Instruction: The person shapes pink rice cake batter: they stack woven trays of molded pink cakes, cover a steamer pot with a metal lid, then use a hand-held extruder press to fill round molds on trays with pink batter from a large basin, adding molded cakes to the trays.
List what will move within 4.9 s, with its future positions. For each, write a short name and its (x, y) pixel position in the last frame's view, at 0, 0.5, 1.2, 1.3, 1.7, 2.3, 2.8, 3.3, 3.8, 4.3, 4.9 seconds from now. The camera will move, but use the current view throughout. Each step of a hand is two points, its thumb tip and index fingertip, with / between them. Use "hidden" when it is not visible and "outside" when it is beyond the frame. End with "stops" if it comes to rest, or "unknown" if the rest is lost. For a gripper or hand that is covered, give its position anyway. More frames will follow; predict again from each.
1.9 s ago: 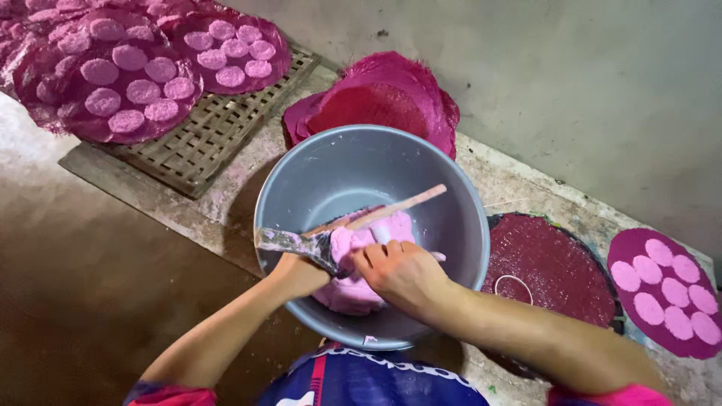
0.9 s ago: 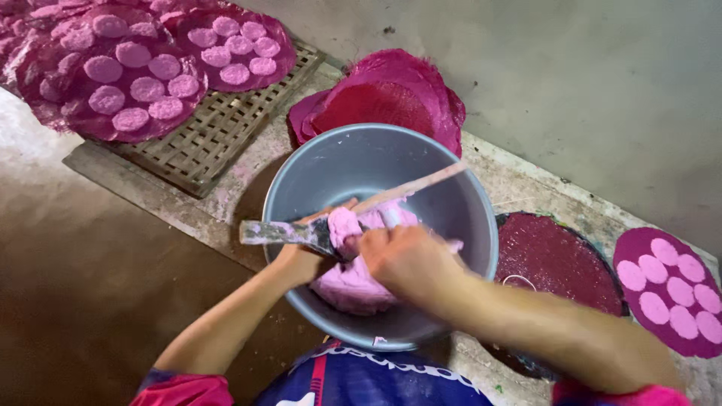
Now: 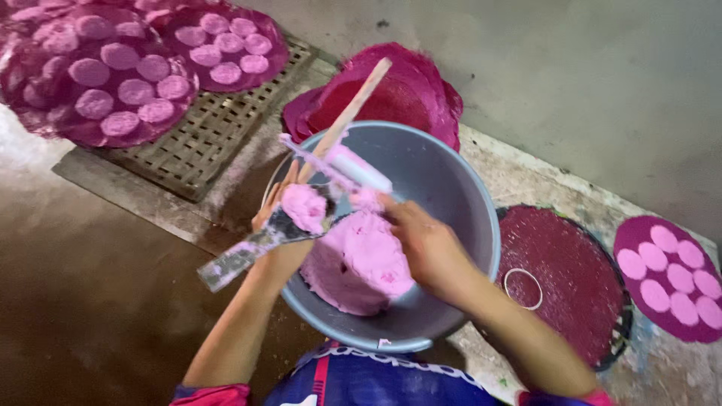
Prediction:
wooden extruder press with brass barrel: (305, 197) (318, 173) (415, 255) (462, 286) outside (631, 361) outside outside (610, 382) (608, 332) (603, 321)
white ring mold: (522, 289) (522, 289) (522, 289) (522, 289) (522, 289) (522, 289) (522, 289) (548, 329) (559, 338) stops
wooden-handled spatula knife: (344, 183) (372, 212) (318, 285) stops
left hand: (321, 205)/(310, 169) (334, 202)/(314, 165) (383, 292)/(399, 282) (434, 323)/(448, 299) (568, 405)/(560, 377) (569, 349)/(569, 303) (486, 304)/(475, 287) (536, 351)/(537, 343) (568, 286)/(607, 274) (544, 267)/(554, 258) (542, 253)/(551, 254)
right hand: (392, 233)/(379, 197) (388, 233)/(382, 208) (509, 244)/(463, 183) (575, 265)/(494, 204) outside outside outside outside/(674, 387) outside (662, 358)/(634, 396) (649, 350)/(648, 387)

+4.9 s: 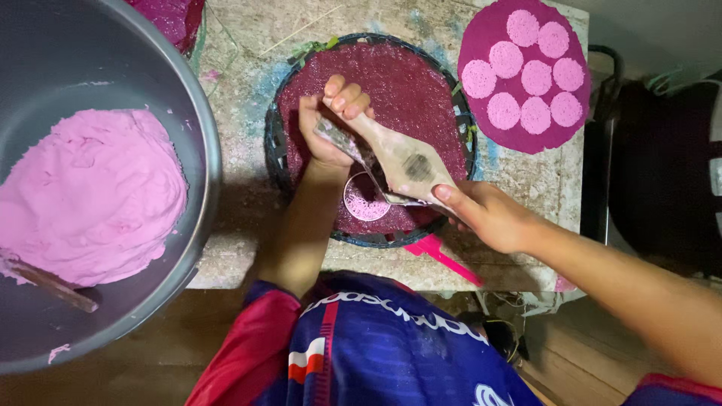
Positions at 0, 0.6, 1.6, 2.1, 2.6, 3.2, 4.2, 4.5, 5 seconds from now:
wooden extruder press with brass barrel: (397, 169) (394, 176) (491, 166) (564, 206) (457, 201) (436, 169) (431, 152) (430, 144) (540, 188)
white ring mold: (367, 196) (367, 196) (368, 195) (415, 181) stops
left hand: (318, 100)/(327, 98) (309, 103)/(324, 104) (365, 228)/(362, 155) (407, 211)/(423, 135) (378, 88)/(423, 104) (361, 96)/(377, 115) (357, 73)/(376, 95) (353, 58)/(391, 70) (407, 213)/(409, 141)
right hand: (439, 189)/(452, 221) (433, 190)/(435, 227) (554, 226)/(478, 178) (594, 267)/(508, 230) (498, 208)/(470, 232) (474, 186)/(478, 213) (468, 171)/(473, 194) (461, 172)/(463, 186) (556, 248)/(506, 225)

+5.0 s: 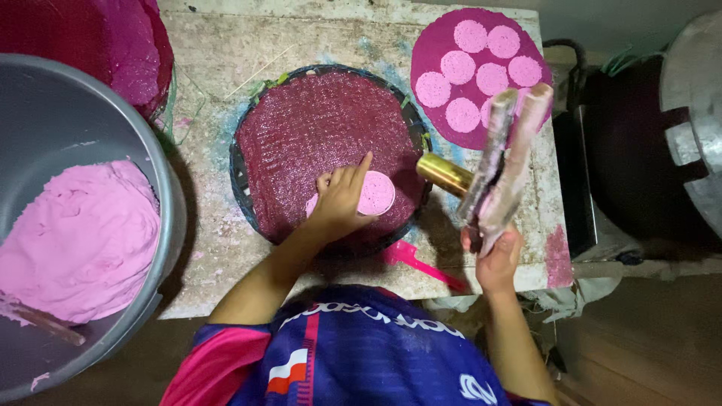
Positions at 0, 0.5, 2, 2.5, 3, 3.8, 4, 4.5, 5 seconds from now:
wooden extruder press with brass barrel: (494, 180) (488, 181) outside outside outside outside (2, 249) outside outside
white ring mold: (373, 193) (292, 177) hidden (289, 163) stops
wooden-handled spatula knife: (43, 323) (43, 323) (43, 323) (17, 255) (25, 264) outside outside outside outside
left hand: (378, 223)/(366, 153) (316, 211)/(277, 125) outside outside outside outside (16, 262)/(18, 243) outside outside
right hand: (515, 238)/(472, 222) (474, 246)/(460, 238) outside (57, 262)/(68, 253) (72, 270)/(68, 257) (10, 236)/(7, 227) (25, 292)/outside outside outside

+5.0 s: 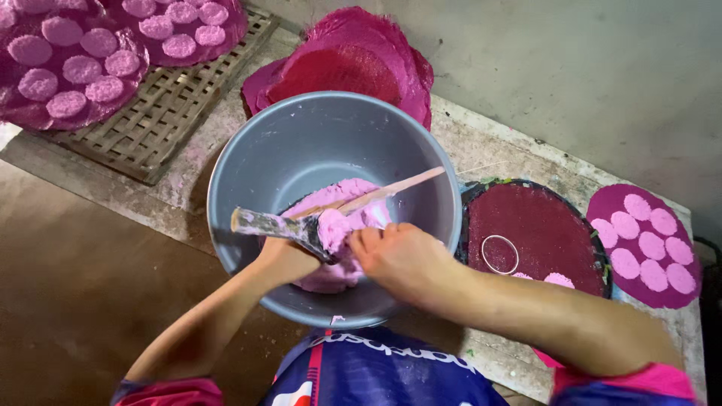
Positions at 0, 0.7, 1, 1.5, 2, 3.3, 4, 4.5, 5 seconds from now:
wooden extruder press with brass barrel: (325, 223) (273, 181) (276, 172) (255, 158) (393, 238) (658, 365) (694, 391) (579, 362) (584, 320)
round black woven tray with maroon mesh: (532, 250) (532, 250) (532, 250) (532, 250) (532, 250) (505, 264) (527, 280) stops
wooden-handled spatula knife: (379, 225) (400, 211) (325, 219) (317, 219) (319, 286) stops
left hand: (336, 238)/(341, 203) (290, 198)/(283, 182) (288, 189)/(264, 145) (279, 173)/(228, 135) (373, 280)/(387, 261) (482, 222)/(461, 197) (489, 322)/(465, 274) (551, 262)/(592, 270) (532, 247)/(544, 237)
right hand: (373, 259)/(359, 232) (425, 243)/(412, 214) (343, 242)/(337, 216) (346, 244)/(335, 221) (471, 203)/(431, 149) outside/(612, 385) outside/(636, 388) outside (637, 353)/(593, 381)

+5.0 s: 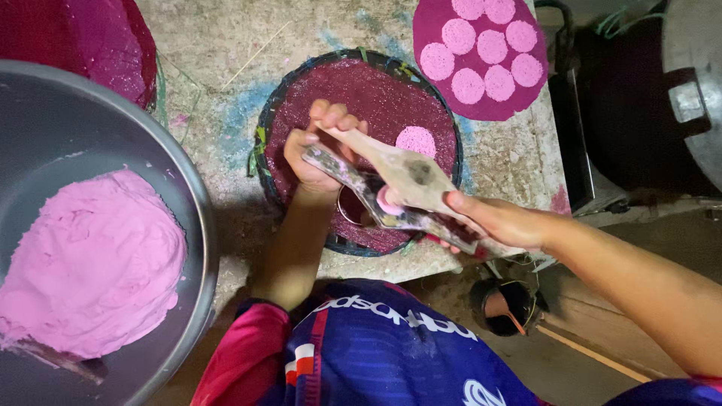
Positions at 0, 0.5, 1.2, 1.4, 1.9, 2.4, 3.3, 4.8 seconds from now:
wooden extruder press with brass barrel: (397, 189) (381, 185) (377, 181) (378, 168) (375, 165) (506, 187) (498, 202) (356, 168)
white ring mold: (358, 204) (358, 204) (358, 204) (358, 204) (358, 204) (361, 196) (336, 194) (347, 203)
left hand: (310, 136)/(318, 116) (297, 128)/(307, 126) (294, 114)/(306, 117) (292, 99)/(307, 103) (275, 94)/(302, 91) (361, 226)/(348, 151) (343, 218)/(342, 214) (247, 105)/(273, 124)
right hand: (453, 196)/(433, 234) (424, 197)/(437, 240) (415, 196)/(425, 235) (417, 188)/(429, 217) (417, 197)/(401, 196) (539, 251)/(480, 210) (529, 261)/(473, 225) (392, 185)/(409, 187)

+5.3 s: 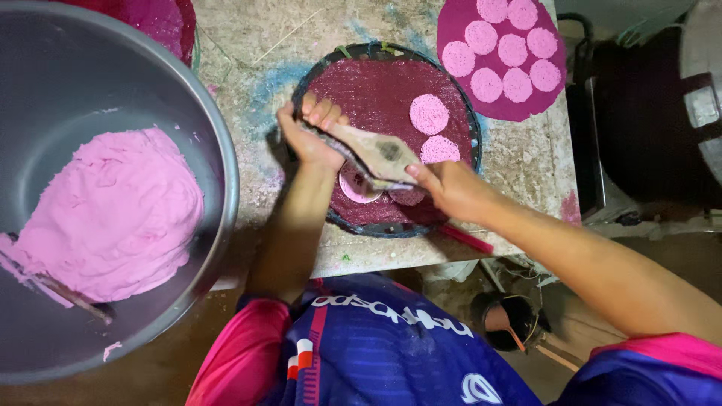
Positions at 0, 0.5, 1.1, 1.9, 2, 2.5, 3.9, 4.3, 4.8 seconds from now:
wooden extruder press with brass barrel: (376, 156) (366, 136) (511, 140) (437, 283) (441, 310) (242, 295) outside outside outside
white ring mold: (361, 182) (361, 182) (362, 179) (332, 115) stops
left hand: (285, 93)/(304, 109) (267, 73)/(289, 91) (360, 209)/(354, 139) (470, 348)/(491, 302) (427, 322)/(434, 293) (195, 322)/(216, 280) outside outside outside
right hand: (410, 167)/(432, 195) (397, 149)/(407, 149) (525, 204)/(480, 192) (485, 297)/(498, 246) (512, 319)/(499, 259) (424, 323)/(441, 278) (151, 231)/(137, 218) (89, 194)/(100, 188) (94, 216)/(109, 208)

